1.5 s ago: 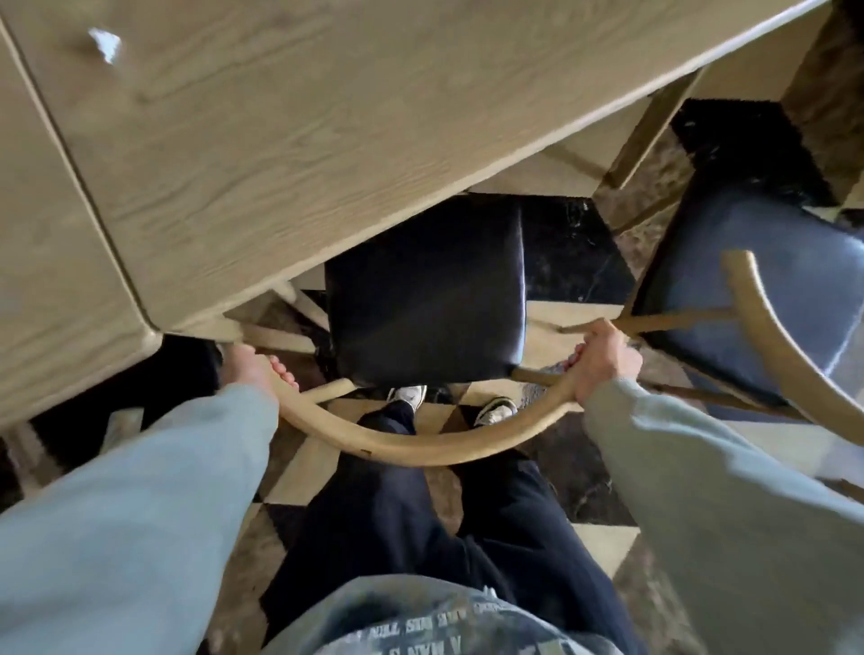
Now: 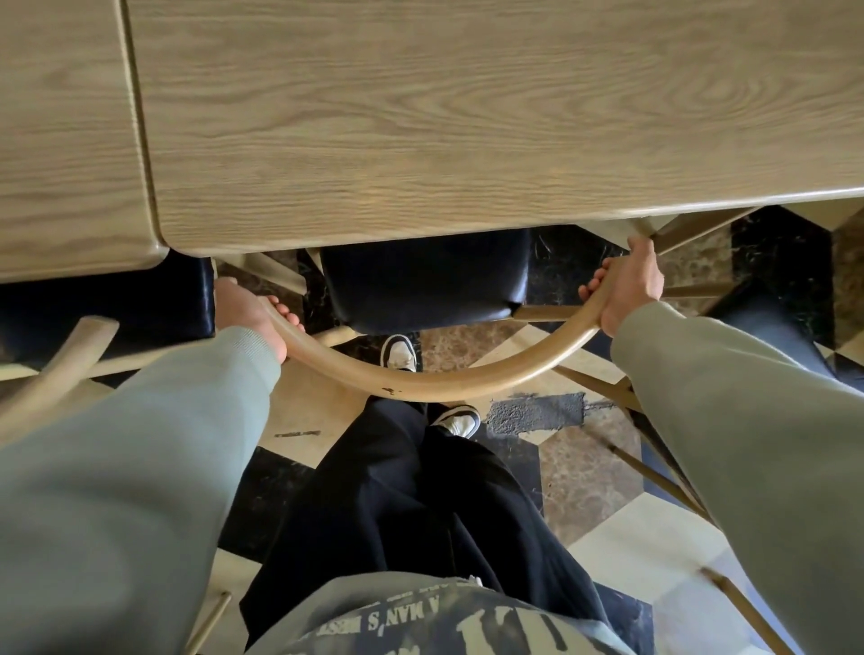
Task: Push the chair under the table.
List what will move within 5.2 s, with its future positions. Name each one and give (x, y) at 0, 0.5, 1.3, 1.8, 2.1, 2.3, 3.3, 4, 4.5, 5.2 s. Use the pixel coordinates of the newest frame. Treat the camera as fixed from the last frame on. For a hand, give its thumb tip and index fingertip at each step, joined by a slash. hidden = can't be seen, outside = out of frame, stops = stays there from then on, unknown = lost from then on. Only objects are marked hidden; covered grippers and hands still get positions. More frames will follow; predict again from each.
wooden chair with black seat: (425, 297) (424, 297) (491, 287) stops
wooden chair with black seat: (756, 338) (756, 338) outside outside outside outside (841, 389) (852, 284) (838, 278) (849, 267)
left hand: (235, 282)/(269, 302) (245, 298)/(276, 308) (619, 434)/(588, 437) (808, 403)/(761, 399) (789, 405)/(762, 405) (773, 401)/(758, 403) (627, 365)/(634, 376) (650, 278)/(646, 286) (699, 301)/(663, 310) (715, 284)/(687, 282)
right hand: (623, 244)/(602, 261) (624, 290)/(599, 308) (846, 594)/(817, 590) outside outside outside outside outside outside outside

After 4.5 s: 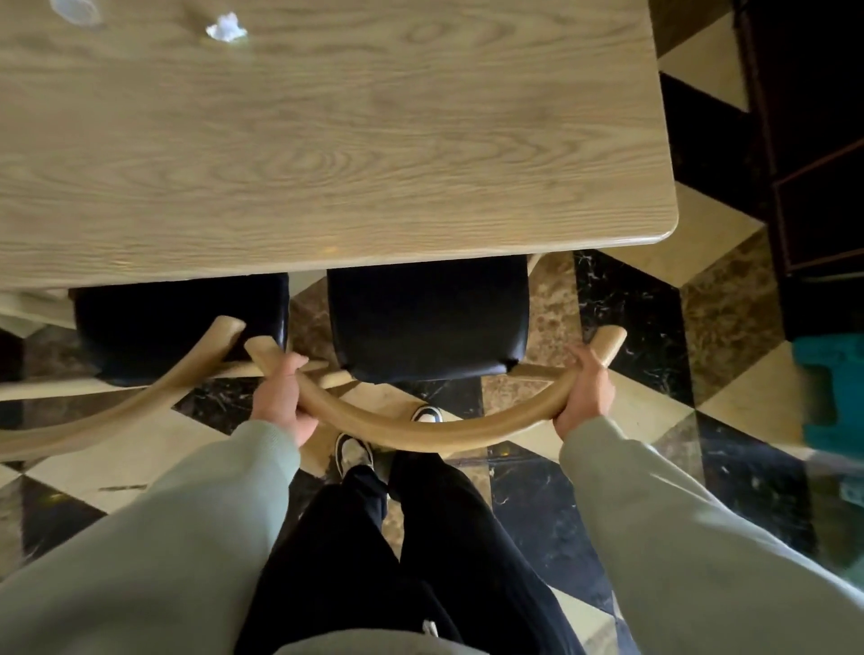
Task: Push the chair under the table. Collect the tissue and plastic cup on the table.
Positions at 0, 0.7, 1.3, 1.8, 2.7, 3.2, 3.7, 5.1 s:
wooden chair with black seat: (429, 335) (426, 325) (418, 324) (423, 318) (426, 372) hidden hidden hidden
left hand: (311, 356)/(307, 364) (326, 339)/(316, 337) (312, 332)/(302, 324) (319, 329)/(308, 324) (404, 263)/(396, 278) outside unknown
right hand: (564, 347)/(567, 355) (571, 314)/(571, 314) (555, 321)/(561, 317) (559, 309)/(564, 306) (646, 345)/(627, 363) outside outside outside

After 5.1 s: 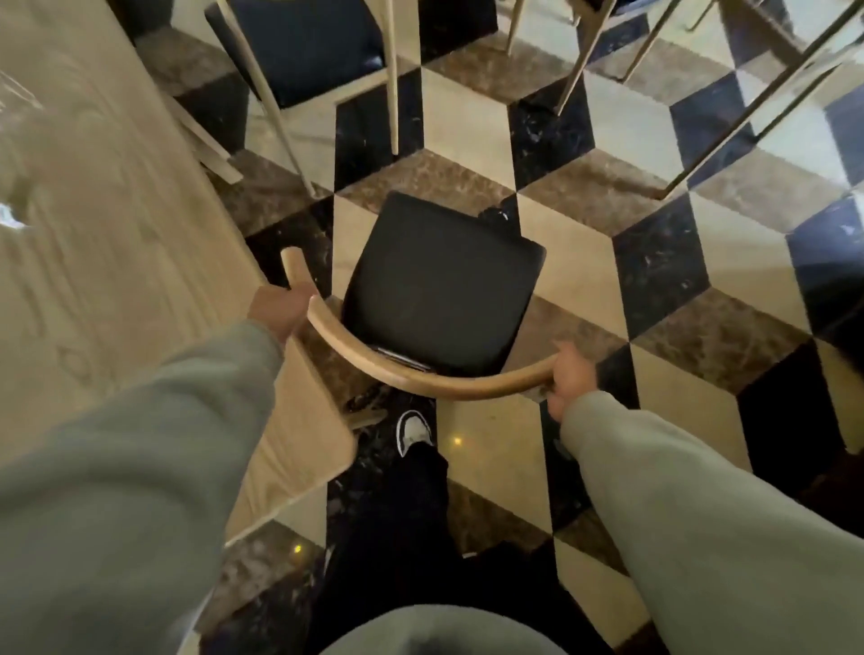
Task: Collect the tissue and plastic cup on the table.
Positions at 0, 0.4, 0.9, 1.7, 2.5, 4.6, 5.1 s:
wooden chair with black seat: (439, 297) (448, 290) (457, 259) (339, 244) (323, 276) (286, 232) (286, 232)
left hand: (308, 287)/(292, 297) (322, 264)/(305, 275) (351, 293)/(337, 307) (330, 329)/(335, 345) (372, 338)/(390, 366) unknown
right hand: (552, 343)/(546, 355) (552, 347)/(554, 346) (588, 243)/(590, 240) (389, 111)/(388, 112) (240, 154)/(243, 152) (310, 102)/(321, 118) outside

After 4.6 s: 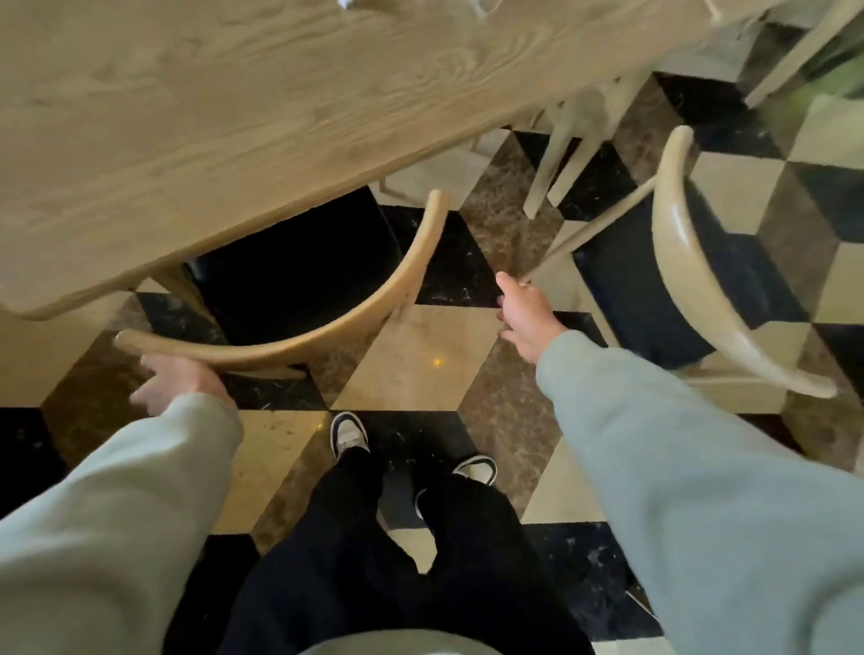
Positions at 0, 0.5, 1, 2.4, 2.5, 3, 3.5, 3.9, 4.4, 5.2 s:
wooden chair with black seat: (675, 270) (675, 270) (669, 281) (555, 252) (537, 258) (516, 233) (507, 221) (507, 223) (503, 231) (516, 250)
right hand: (498, 277)/(495, 290) (762, 388)/(737, 388) (825, 370)/(810, 375) (771, 228)/(768, 243) (748, 216)/(745, 234) (705, 136)/(709, 148) (667, 90)/(671, 99) (664, 81)/(664, 94) (673, 74)/(663, 96) (650, 25)/(642, 36)

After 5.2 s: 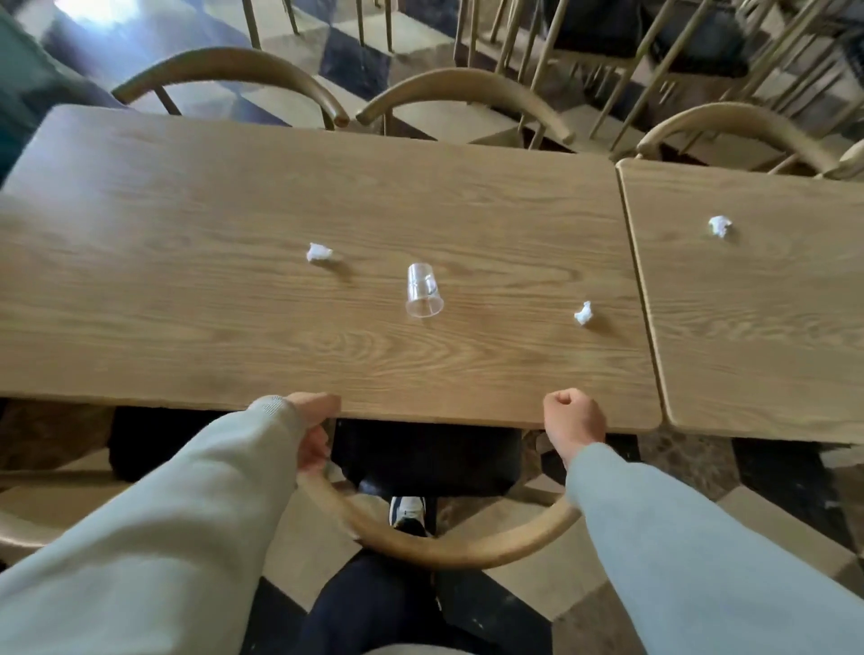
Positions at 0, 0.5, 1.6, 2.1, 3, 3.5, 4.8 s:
clear plastic cup: (424, 290) (424, 290) (272, 308) (416, 312) (534, 319) (596, 317) (748, 300)
crumpled white tissue: (319, 253) (319, 253) (320, 262) (402, 283) (536, 320) hidden hidden
crumpled white tissue: (583, 313) (583, 313) (583, 313) (583, 313) (588, 296) (593, 318) hidden
crumpled white tissue: (720, 226) (720, 226) (720, 226) (720, 226) (720, 226) (720, 226) (700, 315)
left hand: (335, 414)/(326, 443) (340, 320)/(339, 312) (292, 317)/(247, 287) (417, 324)/(403, 287) (545, 333)/(538, 297) (607, 329)/(601, 294) (769, 314)/(766, 279)
right hand: (552, 401)/(543, 405) (431, 321)/(434, 293) (318, 265)/(316, 265) (409, 284)/(405, 275) (601, 296)/(602, 298) (659, 293)/(647, 286) outside/(860, 288)

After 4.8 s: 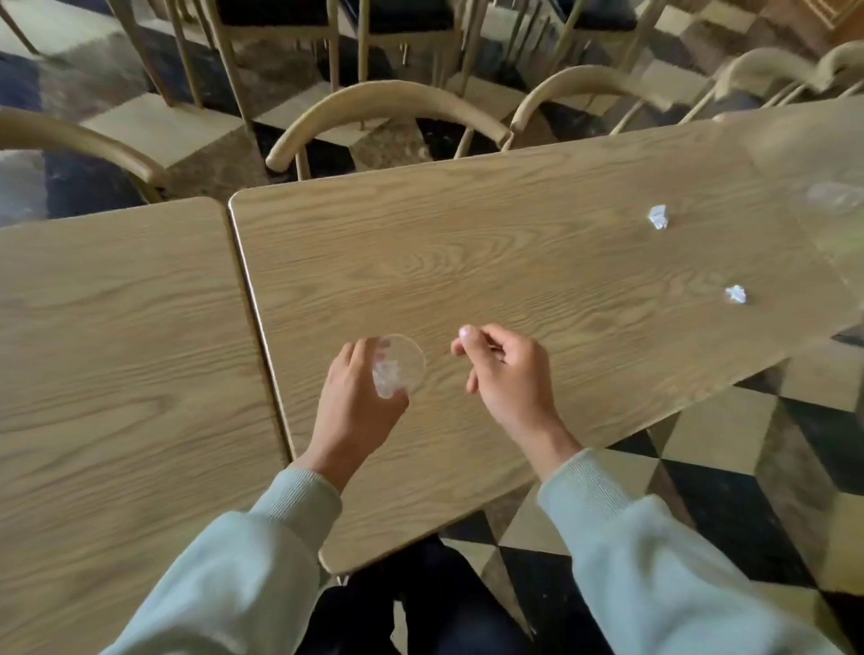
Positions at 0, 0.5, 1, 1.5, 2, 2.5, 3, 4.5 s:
clear plastic cup: (394, 366) (506, 355) (647, 299) (706, 282) (661, 234) (621, 219) (726, 239) (819, 196)
crumpled white tissue: (736, 293) (736, 293) (736, 293) (743, 291) (687, 224) hidden hidden hidden
crumpled white tissue: (657, 216) (657, 216) (657, 216) (657, 216) (657, 216) (640, 226) (730, 234) hidden
left hand: (400, 393)/(388, 345) (505, 386)/(500, 336) (646, 323)/(643, 286) (705, 301)/(699, 269) (660, 248)/(654, 219) (622, 237)/(611, 207) (726, 251)/(724, 225) (818, 212)/(820, 182)
right hand: (467, 327)/(458, 354) (625, 370)/(617, 387) (712, 314)/(708, 324) (742, 294)/(736, 291) (690, 218)/(685, 210) (647, 217)/(648, 211) (743, 227)/(738, 244) (839, 189)/(837, 201)

